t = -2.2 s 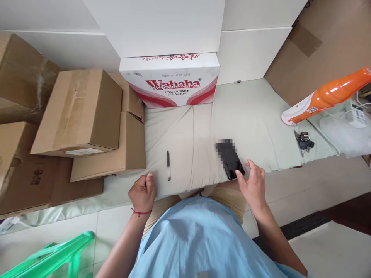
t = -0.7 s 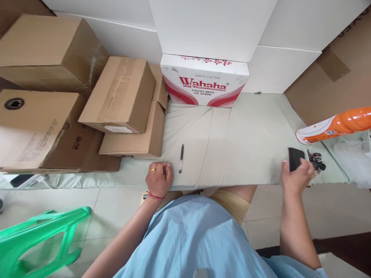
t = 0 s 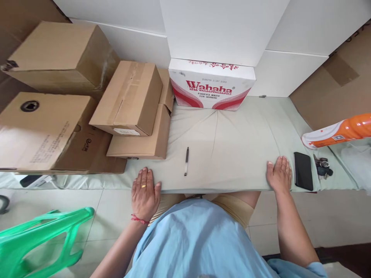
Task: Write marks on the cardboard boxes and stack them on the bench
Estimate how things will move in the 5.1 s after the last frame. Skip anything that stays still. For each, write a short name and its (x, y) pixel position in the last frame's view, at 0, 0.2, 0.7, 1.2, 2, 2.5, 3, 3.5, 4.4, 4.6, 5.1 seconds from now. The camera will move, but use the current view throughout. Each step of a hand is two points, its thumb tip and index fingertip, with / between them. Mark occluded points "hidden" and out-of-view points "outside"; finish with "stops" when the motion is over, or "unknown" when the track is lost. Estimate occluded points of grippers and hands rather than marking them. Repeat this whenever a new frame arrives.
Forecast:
black and clear pen: (187, 161) (187, 161) (187, 161) (186, 162) (246, 172) (244, 170) (244, 170) (262, 175) (262, 162) (263, 164) (259, 172)
long taped cardboard box with white label: (128, 98) (128, 98) (128, 98) (128, 98) (128, 98) (134, 98) (155, 111) (216, 162) (220, 153) (221, 154) (213, 155)
left hand: (158, 183)/(151, 170) (149, 188)/(149, 176) (169, 170)/(164, 179) (185, 171)/(183, 177) (146, 134)/(99, 113) (155, 121)/(122, 105) (166, 140)/(130, 117) (201, 192)/(190, 157) (198, 194)/(197, 172) (199, 195)/(199, 172) (183, 173)/(181, 183)
right hand: (271, 163)/(280, 158) (274, 165)/(283, 160) (274, 166)/(281, 161) (276, 168)/(275, 165) (239, 167)/(240, 171) (237, 167)/(238, 171) (236, 166)/(238, 171) (255, 168)/(254, 173) (253, 155)/(258, 160) (254, 157)/(260, 162) (249, 164)/(252, 164)

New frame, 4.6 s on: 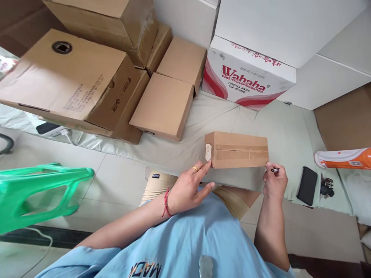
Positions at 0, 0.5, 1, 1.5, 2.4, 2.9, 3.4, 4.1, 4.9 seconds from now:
black and clear pen: (274, 170) (272, 176) (280, 193) (284, 196) (267, 189) (279, 190) (274, 186) (276, 185) (294, 198)
long taped cardboard box with white label: (237, 150) (230, 149) (226, 148) (228, 150) (224, 154) (229, 157) (229, 151) (234, 146) (233, 156)
left hand: (213, 183)/(215, 162) (199, 159)/(193, 168) (191, 157)/(183, 166) (192, 158)/(185, 161) (191, 159)/(189, 159) (187, 166)/(184, 149) (190, 151)/(187, 139) (195, 152)/(194, 139) (197, 157)/(194, 138)
right hand: (268, 161)/(271, 166) (264, 167)/(265, 167) (264, 187)/(265, 190) (266, 190)/(271, 198) (259, 177)/(258, 186) (268, 181)/(270, 187) (262, 178)/(265, 180) (265, 175)/(269, 178) (280, 188)/(285, 190)

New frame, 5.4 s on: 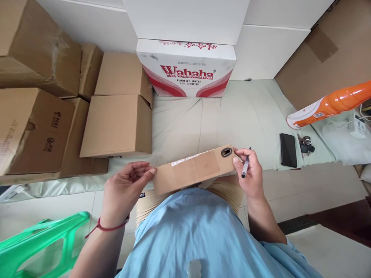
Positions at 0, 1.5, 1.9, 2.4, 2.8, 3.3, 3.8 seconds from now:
black and clear pen: (246, 163) (238, 162) (234, 162) (233, 164) (240, 164) (240, 160) (243, 159)
long taped cardboard box with white label: (194, 169) (187, 167) stops
left hand: (156, 169)/(150, 167) (205, 174)/(209, 160) stops
right hand: (233, 159)/(236, 154) (225, 153)/(223, 154) (223, 153)/(221, 154) (222, 155)/(219, 156) (227, 156)/(224, 158) (226, 152)/(225, 152) (230, 152)/(230, 152)

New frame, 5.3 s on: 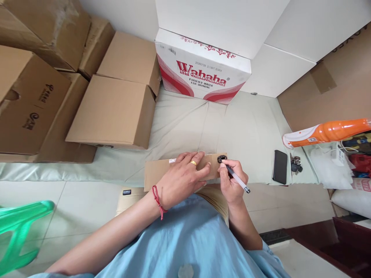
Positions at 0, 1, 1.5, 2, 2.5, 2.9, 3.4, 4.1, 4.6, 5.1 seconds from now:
black smartphone: (280, 166) (280, 166) (281, 165) (280, 163) (263, 165) (190, 148) (190, 146) (254, 160) (244, 162) (245, 163)
black and clear pen: (235, 177) (249, 175) (228, 154) stops
long taped cardboard box with white label: (185, 171) (173, 163) (197, 168) (191, 162) (190, 163) (186, 164) (188, 165) (193, 163) (194, 163) (203, 157)
left hand: (202, 179)/(208, 166) (189, 150)/(176, 135) (186, 167)/(184, 152) (190, 184)/(201, 177) (191, 186)/(204, 177) (188, 184)/(190, 167) (187, 185)/(188, 164) (185, 182)/(190, 169) (177, 185)/(178, 163) (197, 195)/(204, 178)
right hand: (223, 165)/(221, 163) (243, 170)/(242, 169) (268, 168)/(286, 167) (271, 166)/(286, 172) (254, 165)/(266, 167) (184, 167)/(202, 147) (180, 160)/(202, 145) (243, 163)/(260, 162) (238, 163)/(251, 161) (195, 187)/(213, 157)

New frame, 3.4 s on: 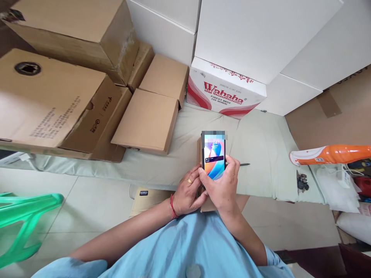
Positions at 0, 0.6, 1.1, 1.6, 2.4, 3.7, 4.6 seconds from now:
black smartphone: (214, 157) (264, 174) (253, 174) (256, 176) stops
long taped cardboard box with white label: (208, 173) (212, 171) (213, 171) (221, 167) hidden (287, 139) (287, 139)
plain cardboard box with black corner mark: (146, 121) (146, 121) (146, 121) (146, 121) (146, 121) (160, 128) (214, 161)
left hand: (205, 191)/(209, 172) (204, 189)/(210, 177) (198, 190)/(200, 170) (214, 202)/(223, 186) (194, 184)/(187, 195) (127, 147)/(125, 144) (199, 213)/(212, 189)
right hand: (203, 168)/(223, 156) (253, 175)/(269, 176) (248, 175)/(260, 174) (212, 194)/(228, 167) unknown

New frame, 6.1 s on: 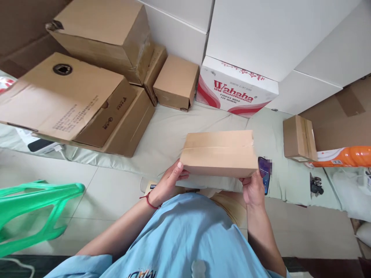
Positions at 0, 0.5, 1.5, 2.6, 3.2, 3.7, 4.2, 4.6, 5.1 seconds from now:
plain cardboard box with black corner mark: (219, 153) (215, 156) (229, 150) (226, 173) (228, 170) (206, 166) (223, 151) (222, 158) (227, 158)
left hand: (181, 161)/(191, 161) (177, 155)/(184, 156) (197, 177)/(205, 162) (184, 168)/(188, 159) (189, 167)/(199, 158) (179, 156)/(173, 149) (194, 168)/(181, 152) (192, 196)/(190, 196) (218, 201)/(228, 189)
right hand: (253, 167)/(248, 158) (242, 194)/(249, 168) (246, 175)/(239, 179) (252, 181)/(249, 175) (253, 172)/(247, 177) (237, 191)/(232, 178) (250, 183)/(256, 166) (251, 162)/(238, 154) (251, 166)/(246, 160)

